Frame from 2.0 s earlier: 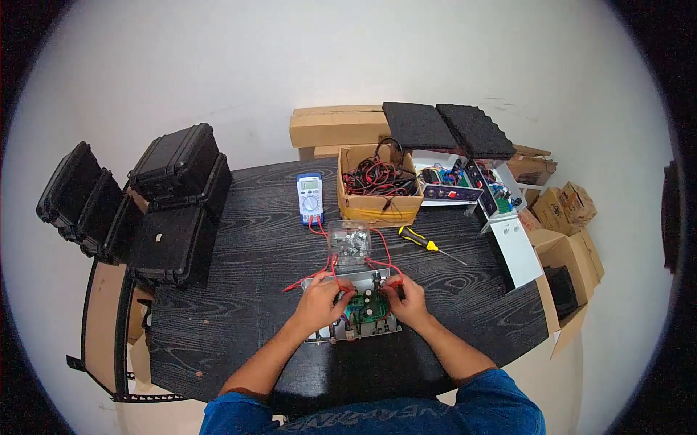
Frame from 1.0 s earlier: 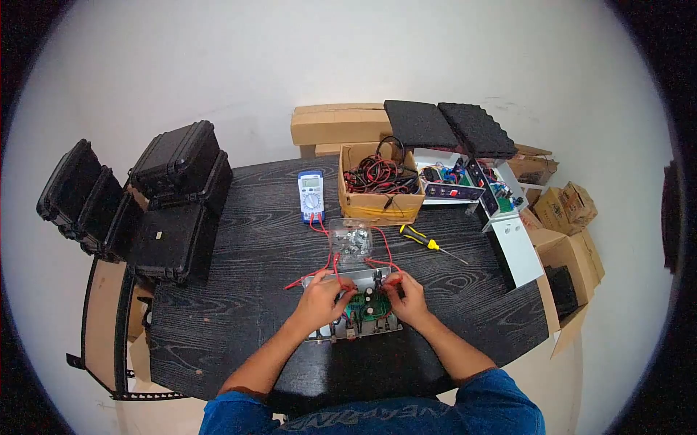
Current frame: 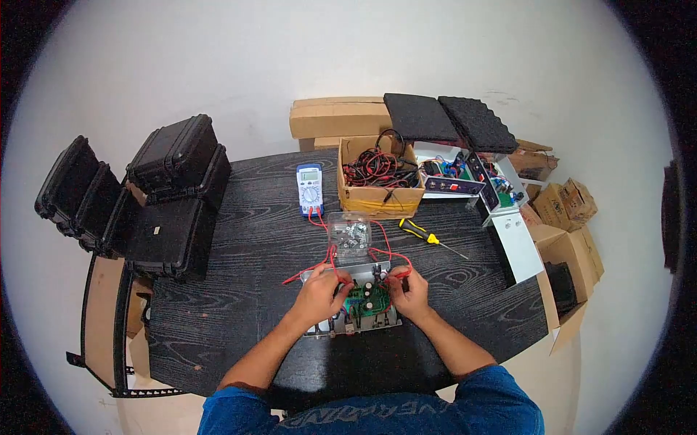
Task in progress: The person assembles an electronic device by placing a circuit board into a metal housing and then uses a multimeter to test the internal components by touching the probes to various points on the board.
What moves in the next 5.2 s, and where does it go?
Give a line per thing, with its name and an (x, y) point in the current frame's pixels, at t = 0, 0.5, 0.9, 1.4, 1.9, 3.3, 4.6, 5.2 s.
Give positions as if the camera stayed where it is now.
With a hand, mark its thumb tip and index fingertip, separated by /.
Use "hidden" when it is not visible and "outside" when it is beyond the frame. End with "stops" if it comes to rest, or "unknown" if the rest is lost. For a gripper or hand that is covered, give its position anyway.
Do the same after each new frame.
red multimeter test probe: (342, 279) (345, 281) (345, 281) (345, 281) (345, 281) (345, 280) (288, 209) (308, 196)
left hand: (349, 289)/(348, 282) (351, 289)/(350, 284) (350, 289)/(349, 284) (350, 290)/(350, 283) (350, 290)/(349, 284) (350, 289)/(349, 284) (296, 205)/(289, 202) (315, 198)/(304, 192)
right hand: (389, 276)/(392, 275) (388, 277)/(392, 274) (387, 279)/(390, 276) (387, 279)/(389, 275) (386, 279)/(389, 275) (386, 278)/(388, 275) (402, 261)/(402, 264) (399, 262)/(400, 266)

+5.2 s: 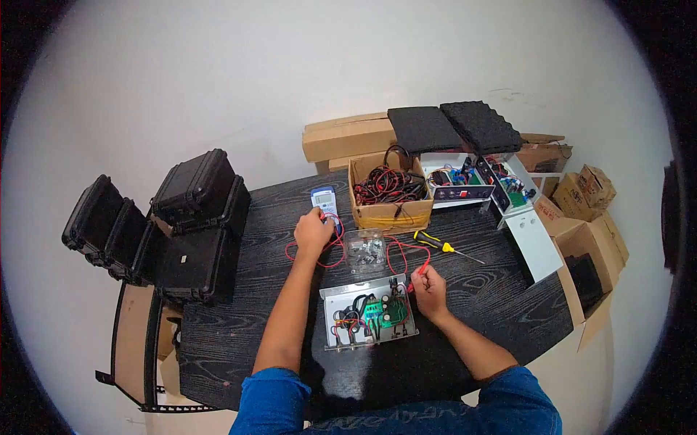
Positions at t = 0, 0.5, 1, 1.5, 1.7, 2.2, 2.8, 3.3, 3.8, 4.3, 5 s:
red multimeter test probe: (323, 217) hidden hidden hidden hidden (312, 242) (347, 285) (341, 288) (344, 298) stops
red multimeter test probe: (418, 276) (419, 276) (418, 276) (417, 277) (417, 275) (418, 276) (419, 277) (418, 276) (394, 299) (384, 311) (382, 313)
left hand: (330, 219)/(320, 215) (328, 219)/(320, 212) (327, 221)/(319, 207) (327, 218)/(321, 207) (330, 221)/(323, 211) (306, 232)/(317, 231) (354, 286)/(352, 283) (348, 287)/(346, 288) (354, 298)/(352, 297) stops
right hand: (414, 274)/(415, 277) (412, 275)/(413, 278) (411, 276)/(412, 278) (412, 276)/(411, 278) (411, 276)/(411, 279) (413, 275)/(413, 279) (419, 273)/(417, 271) (416, 275)/(415, 275) (388, 305)/(387, 298) (380, 319)/(377, 311) (381, 317)/(376, 312)

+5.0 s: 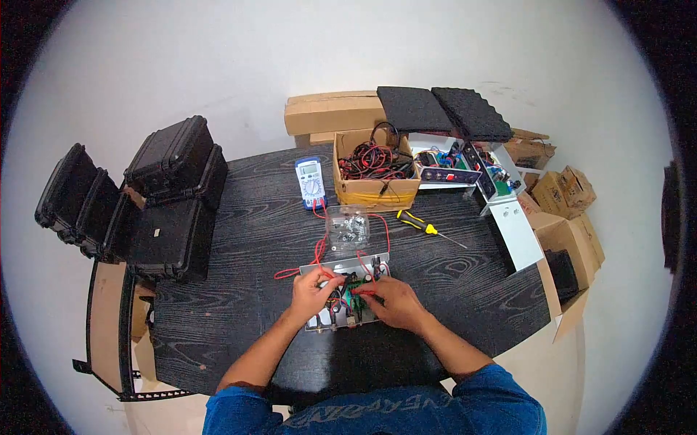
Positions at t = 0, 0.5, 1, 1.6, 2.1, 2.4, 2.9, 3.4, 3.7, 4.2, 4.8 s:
red multimeter test probe: (329, 275) (327, 274) (328, 275) (328, 275) (317, 270) (333, 270) (343, 269) (352, 266) stops
left hand: (338, 278)/(334, 277) (339, 278)/(333, 276) (340, 279)/(333, 277) (339, 278)/(334, 277) (329, 272)/(324, 270) (345, 274)/(339, 271) (354, 279)/(348, 274) (359, 277)/(353, 271) stops

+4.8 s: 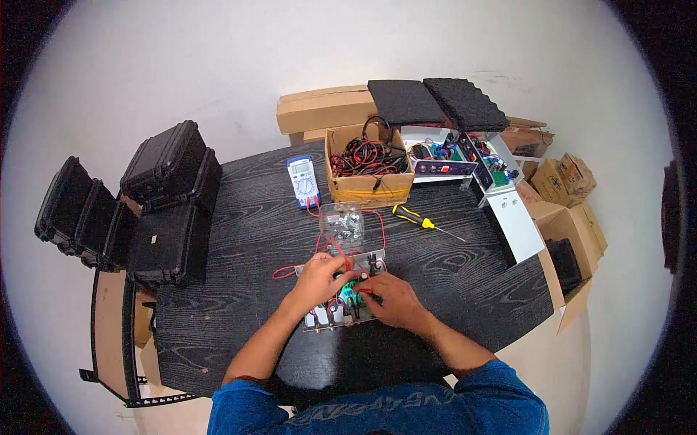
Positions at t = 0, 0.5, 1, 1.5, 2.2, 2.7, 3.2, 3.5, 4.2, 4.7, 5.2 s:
red multimeter test probe: (347, 264) (346, 263) (346, 263) (347, 264) (347, 265) (348, 265) (340, 265) (341, 267) (332, 284) stops
left hand: (354, 276)/(348, 269) (354, 277)/(351, 266) (354, 277)/(351, 267) (353, 278)/(352, 269) (354, 279)/(352, 268) (354, 277)/(350, 268) (348, 277)/(341, 273) (346, 281)/(341, 276) (340, 294)/(336, 286) stops

